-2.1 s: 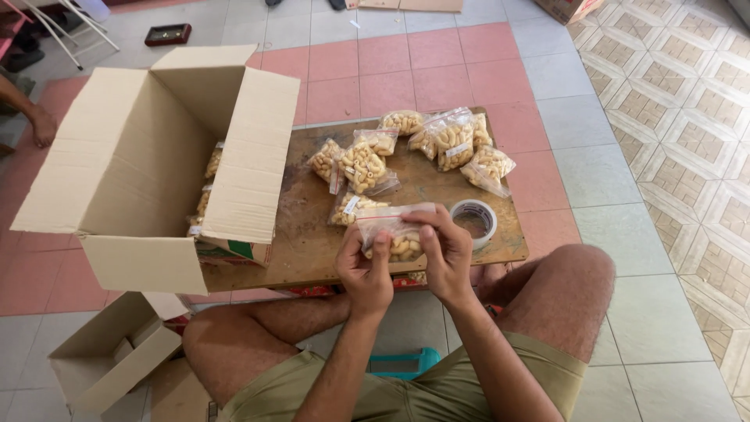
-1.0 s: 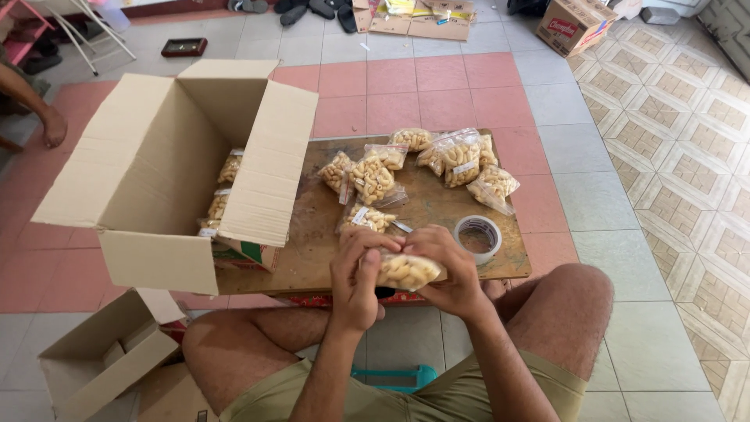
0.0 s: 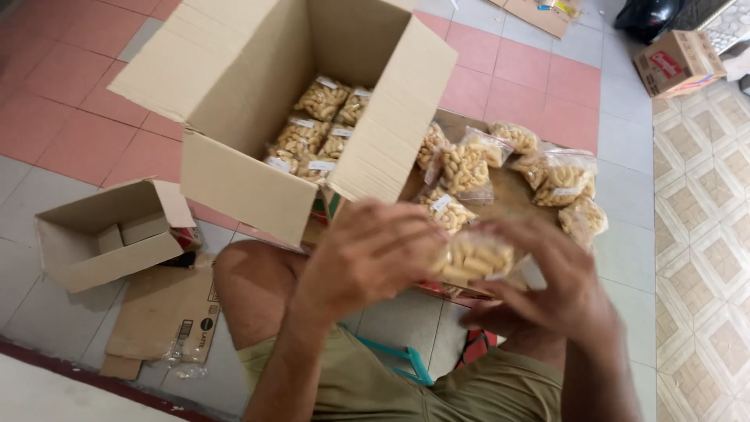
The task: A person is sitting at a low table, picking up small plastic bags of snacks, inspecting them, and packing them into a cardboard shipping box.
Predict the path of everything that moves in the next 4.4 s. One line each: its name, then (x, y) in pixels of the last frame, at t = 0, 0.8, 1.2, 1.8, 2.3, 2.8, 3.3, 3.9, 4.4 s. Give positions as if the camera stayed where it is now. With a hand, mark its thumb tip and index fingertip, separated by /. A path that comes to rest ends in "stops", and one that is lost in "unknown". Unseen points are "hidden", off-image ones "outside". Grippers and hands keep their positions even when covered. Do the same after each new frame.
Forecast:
clear zip bag of macaroni snacks: (471, 257) (285, 79) (324, 137) (268, 157) (274, 150) (283, 158) stops
large open cardboard box: (299, 111) (290, 91) (290, 97) (288, 92) (293, 96) (295, 99) stops
left hand: (432, 261)/(441, 236) (279, 172)/(281, 181) (292, 186)/(288, 186) (293, 188)/(289, 190) (298, 184)/(291, 186) (294, 175)/(290, 180) (293, 179)/(284, 186) (293, 171)/(286, 181) (293, 168)/(284, 178)
right hand: (477, 286)/(496, 227) (291, 91)/(287, 56) (317, 143)/(311, 120) (261, 167)/(263, 149) (262, 147)/(266, 132) (475, 151)/(467, 130) (554, 325)/(545, 315) (442, 246)/(459, 211) (447, 244)/(465, 210)

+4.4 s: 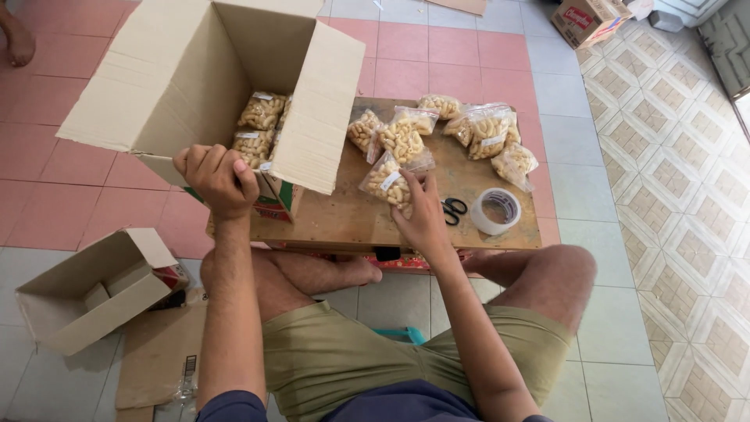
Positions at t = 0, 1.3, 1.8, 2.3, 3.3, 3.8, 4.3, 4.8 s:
clear zip bag of macaroni snacks: (389, 183) (437, 157) (450, 162) (437, 177) (441, 194) (438, 195) (432, 191) (430, 191)
large open cardboard box: (229, 105) (231, 108) (233, 103) (248, 119) stops
left hand: (239, 162)/(236, 175) (238, 162)/(234, 176) (238, 163)/(235, 176) (411, 210)/(400, 183) (429, 194)/(428, 183) (435, 194)/(425, 183) (422, 187)/(417, 183) (434, 193)/(428, 191)
right hand: (395, 203)/(402, 169) (430, 182)/(447, 156) (449, 177)/(457, 152) (441, 190)/(455, 158) (449, 186)/(446, 189) (457, 188)/(453, 188) (468, 178)/(450, 176) (454, 183)/(455, 177)

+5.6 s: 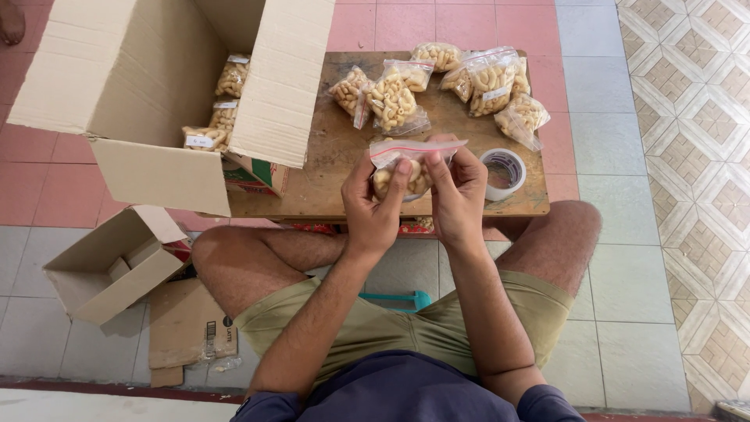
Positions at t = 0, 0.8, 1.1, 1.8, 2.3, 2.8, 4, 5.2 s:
clear zip bag of macaroni snacks: (411, 169) (409, 188) (411, 187) (411, 179) (398, 192) (385, 189) (397, 174) (185, 44)
large open cardboard box: (184, 89) (184, 89) (184, 89) (184, 89) (184, 89) (184, 89) (184, 89) (150, 92)
left hand: (406, 163)/(401, 158) (411, 165)/(401, 186) (403, 172)/(402, 189) (396, 164)/(398, 176) (380, 172)/(383, 195) (343, 154)/(367, 147) (400, 208)/(375, 154) (160, 150)/(180, 150)
right hand: (431, 150)/(427, 160) (420, 159)/(421, 155) (429, 153)/(429, 153) (433, 160)/(445, 150) (410, 169)/(414, 170) (418, 179)/(377, 168) (405, 200)/(423, 132) (210, 61)/(190, 6)

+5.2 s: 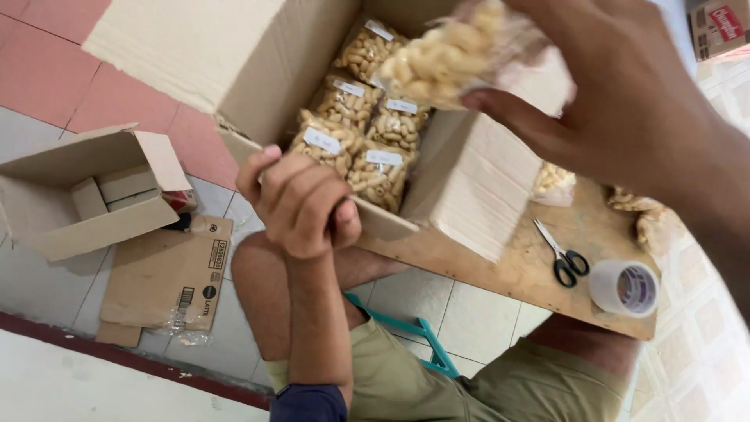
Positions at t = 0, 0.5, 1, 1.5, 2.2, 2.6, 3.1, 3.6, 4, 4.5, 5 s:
clear zip bag of macaroni snacks: (448, 59) (389, 94) (390, 114) (395, 116) (395, 116) hidden hidden hidden hidden hidden hidden
large open cardboard box: (346, 100) (306, 73) (308, 74) (348, 73) (455, 120) (370, 73) (387, 84) (391, 83) (390, 96) (374, 113) (363, 113)
left hand: (341, 204)/(345, 192) (322, 198)/(342, 190) (314, 197)/(336, 189) (323, 195)/(338, 187) (445, 160)/(414, 160) (446, 136)/(417, 136) (468, 146)/(433, 145) (474, 151)/(437, 147) (467, 143)/(435, 161) (460, 142)/(431, 154) (457, 137)/(430, 144)
right hand: (467, 96)/(487, 3) (388, 99)/(393, 74) (393, 119)/(398, 88) (443, 147)/(406, 81) (561, 346)/(542, 334) (504, 333)/(496, 332) (514, 336)/(505, 336) (513, 336)/(503, 335) (509, 337)/(502, 333) (535, 344)/(528, 343) (648, 241)/(664, 226)

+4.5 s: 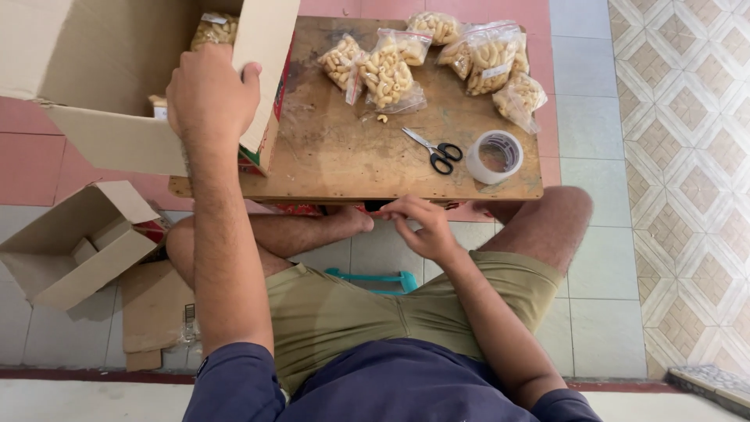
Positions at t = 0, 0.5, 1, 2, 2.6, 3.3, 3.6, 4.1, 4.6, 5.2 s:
clear zip bag of macaroni snacks: (387, 77) (387, 77) (390, 89) (435, 100) (463, 124) (444, 128) (410, 94) (389, 71) (413, 101) (430, 109)
left hand: (252, 66)/(237, 84) (252, 64)/(235, 77) (254, 65)/(243, 86) (256, 64)/(245, 85) (257, 64)/(243, 85) (434, 139)/(421, 101) (394, 88)/(399, 90) (376, 100)/(388, 74) (413, 105)/(413, 85) (427, 117)/(420, 85)
right hand: (392, 212)/(383, 211) (424, 90)/(414, 70) (406, 112)/(406, 93) (443, 102)/(446, 105) (500, 93)/(485, 91) (486, 98)/(462, 102) (450, 110)/(457, 67) (398, 132)/(434, 84) (426, 118)/(446, 91) (469, 107)/(468, 96)

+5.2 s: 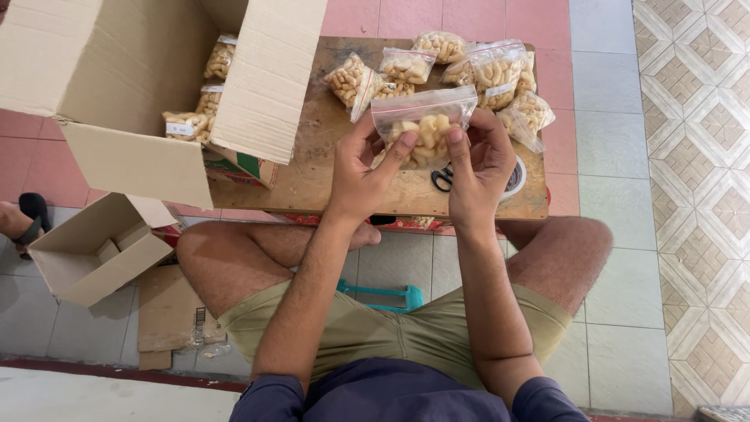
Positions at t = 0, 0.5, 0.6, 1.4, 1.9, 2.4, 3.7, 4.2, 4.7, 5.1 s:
clear zip bag of macaroni snacks: (424, 129) (410, 145) (407, 142) (392, 155) (395, 168) (396, 169) (425, 140) (419, 146) (396, 171) (346, 187)
left hand: (417, 138)/(410, 107) (433, 159)/(430, 130) (424, 148)/(423, 126) (407, 146)/(406, 131) (412, 159)/(415, 143) (407, 156)/(410, 156) (410, 134)/(409, 128) (403, 134)/(398, 146) (377, 157)/(361, 193) (313, 159)/(314, 194)
right hand: (459, 129)/(459, 117) (448, 135)/(439, 131) (445, 139)/(437, 132) (420, 148)/(419, 135) (415, 160)/(411, 147) (414, 161)/(410, 149) (444, 129)/(445, 127) (429, 135)/(434, 141) (427, 149)/(452, 151) (388, 190)/(352, 174)

